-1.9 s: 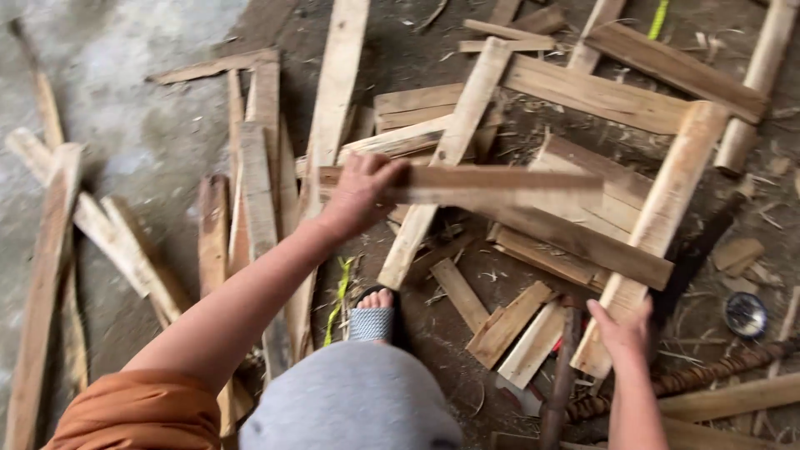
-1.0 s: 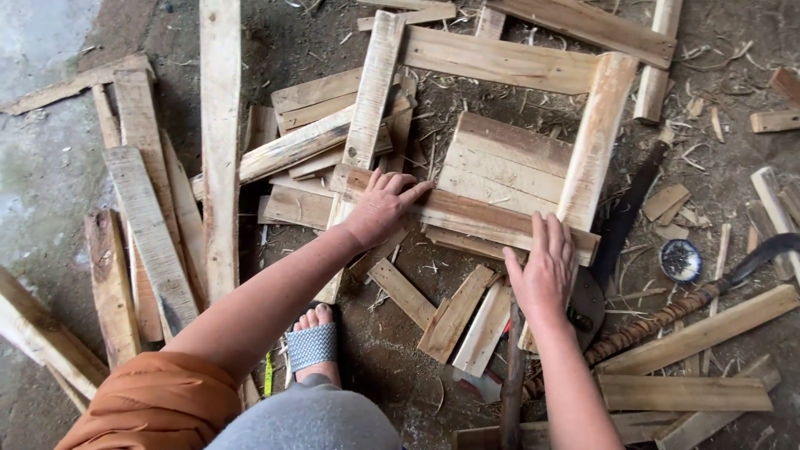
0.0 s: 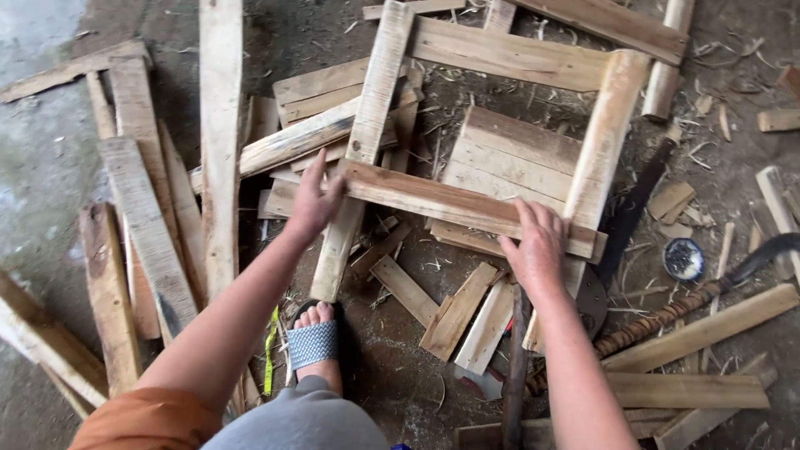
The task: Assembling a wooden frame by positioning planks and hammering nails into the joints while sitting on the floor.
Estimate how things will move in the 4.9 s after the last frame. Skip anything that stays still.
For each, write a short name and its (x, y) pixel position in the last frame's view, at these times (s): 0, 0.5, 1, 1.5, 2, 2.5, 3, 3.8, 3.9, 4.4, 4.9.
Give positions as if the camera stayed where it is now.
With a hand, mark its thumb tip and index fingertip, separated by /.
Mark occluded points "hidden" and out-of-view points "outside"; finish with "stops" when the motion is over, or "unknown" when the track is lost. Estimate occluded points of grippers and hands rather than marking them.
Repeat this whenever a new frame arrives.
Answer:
reddish-brown two-tone plank: (468, 209) (477, 186) (471, 196) (461, 204) (459, 203) (461, 203) (456, 206) (456, 204) stops
grey-brown wooden slat: hidden (444, 217) (291, 267) (161, 198) (152, 201) stops
partly assembled pale wooden frame: (506, 55) (506, 55) (506, 55) (506, 55) (506, 55) (506, 55) (488, 67) (490, 66) (489, 66) (493, 63) (498, 62)
left hand: (348, 182)/(336, 155) (334, 181)/(336, 166) (153, 234)/(163, 223) (42, 282)/(34, 269) (316, 185)/(309, 166) (340, 181)/(346, 181) (338, 185)/(342, 188) (335, 181)/(336, 183) (335, 181)/(337, 183) (340, 174)/(340, 176) (343, 174)/(348, 172)
right hand: (499, 239)/(514, 200) (523, 225)/(542, 187) (511, 228)/(528, 190) (498, 231)/(511, 195) (497, 230)/(504, 193) (498, 232)/(506, 194) (505, 235)/(526, 193) (545, 278)/(563, 270) (550, 277)/(567, 269) (545, 265)/(591, 238) (524, 244)/(567, 212)

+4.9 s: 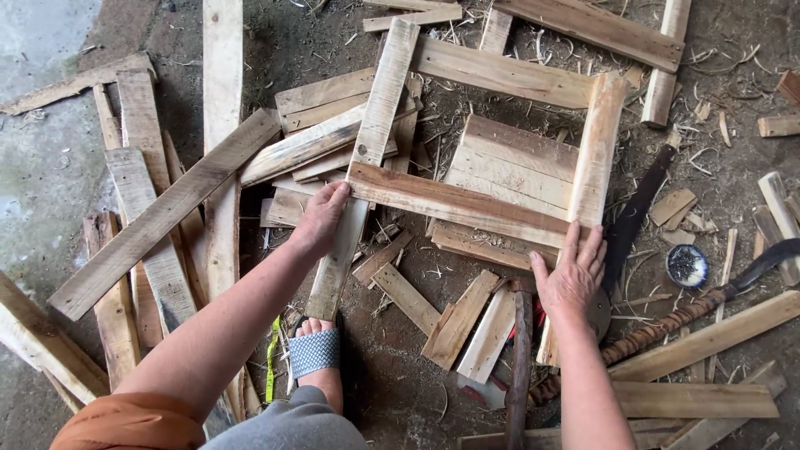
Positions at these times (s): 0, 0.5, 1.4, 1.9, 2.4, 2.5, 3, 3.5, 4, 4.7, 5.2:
reddish-brown two-tone plank: (465, 207) (460, 206) (460, 199) (468, 212) (483, 207) (486, 206) (486, 202) (482, 201) (475, 199) stops
partly assembled pale wooden frame: (504, 74) (499, 74) (517, 67) (515, 93) (545, 78) (545, 78) (535, 75) (534, 67) (516, 71) (509, 70) (509, 68)
left hand: (352, 184)/(357, 182) (344, 187)/(351, 188) (349, 177)/(345, 168) (488, 257)/(516, 232) (548, 267)/(583, 236) (549, 265)/(585, 235) (544, 256)/(580, 233) (537, 256)/(575, 230) (541, 259)/(565, 225) (531, 260)/(560, 225) (532, 262)/(563, 226)
right hand: (532, 254)/(575, 221) (536, 254)/(570, 220) (541, 260)/(567, 222) (542, 262)/(564, 225) (586, 263)/(620, 234) (587, 262)/(605, 240) (572, 256)/(584, 240) (574, 254)/(586, 235) (566, 248)/(576, 229) (557, 246)/(570, 227) (558, 248)/(572, 230)

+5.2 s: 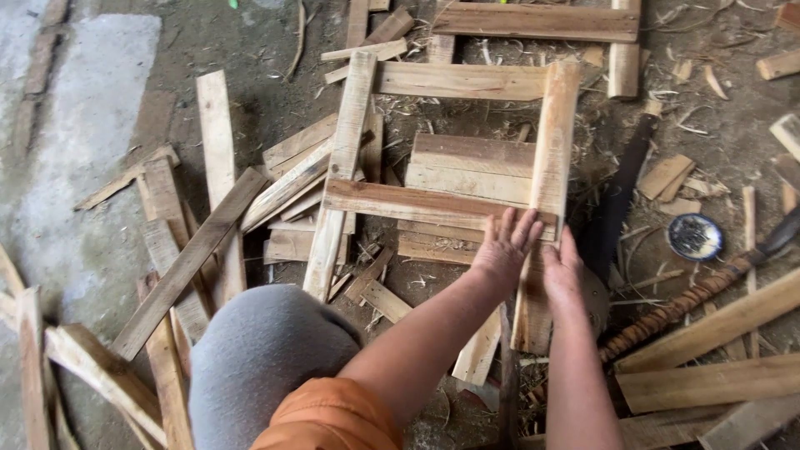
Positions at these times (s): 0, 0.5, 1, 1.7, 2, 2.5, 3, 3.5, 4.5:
left hand: (511, 268)/(537, 226) (505, 271)/(530, 225) (487, 274)/(528, 228) stops
right hand: (544, 250)/(561, 228) (576, 248)/(578, 234) (675, 274)/(697, 263) (684, 268)/(680, 263) (689, 265)/(691, 262) (681, 259)/(679, 258) (686, 247)/(692, 242) (684, 252)/(684, 245) (714, 245)/(719, 236)

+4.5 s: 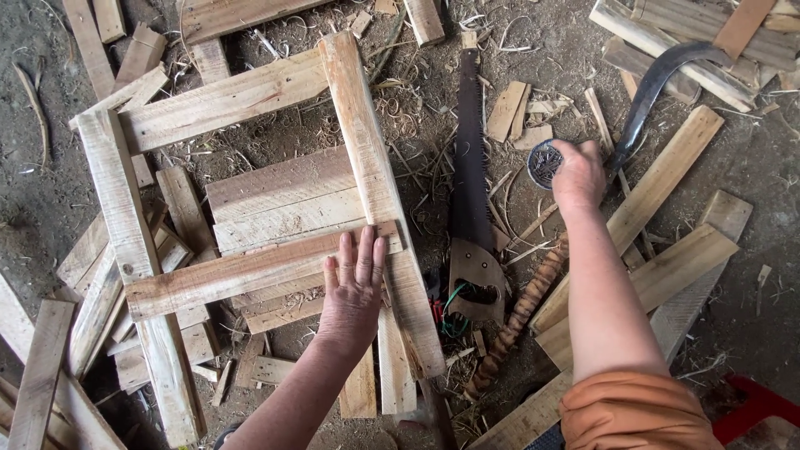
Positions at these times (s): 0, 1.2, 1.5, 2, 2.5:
reddish-brown two-tone plank: (262, 269) (261, 266) (264, 266) (265, 267) (281, 264)
small metal nails: hidden hidden (549, 162) (549, 160) (496, 211)
left hand: (363, 295)/(380, 237) (364, 294)/(380, 236) (364, 295)/(380, 236) (370, 290)/(381, 236) (392, 289)/(393, 230)
right hand: (561, 157)/(561, 145) (563, 171)/(552, 167) (541, 165)/(546, 163) (552, 161)/(553, 167) (509, 198)/(513, 193)

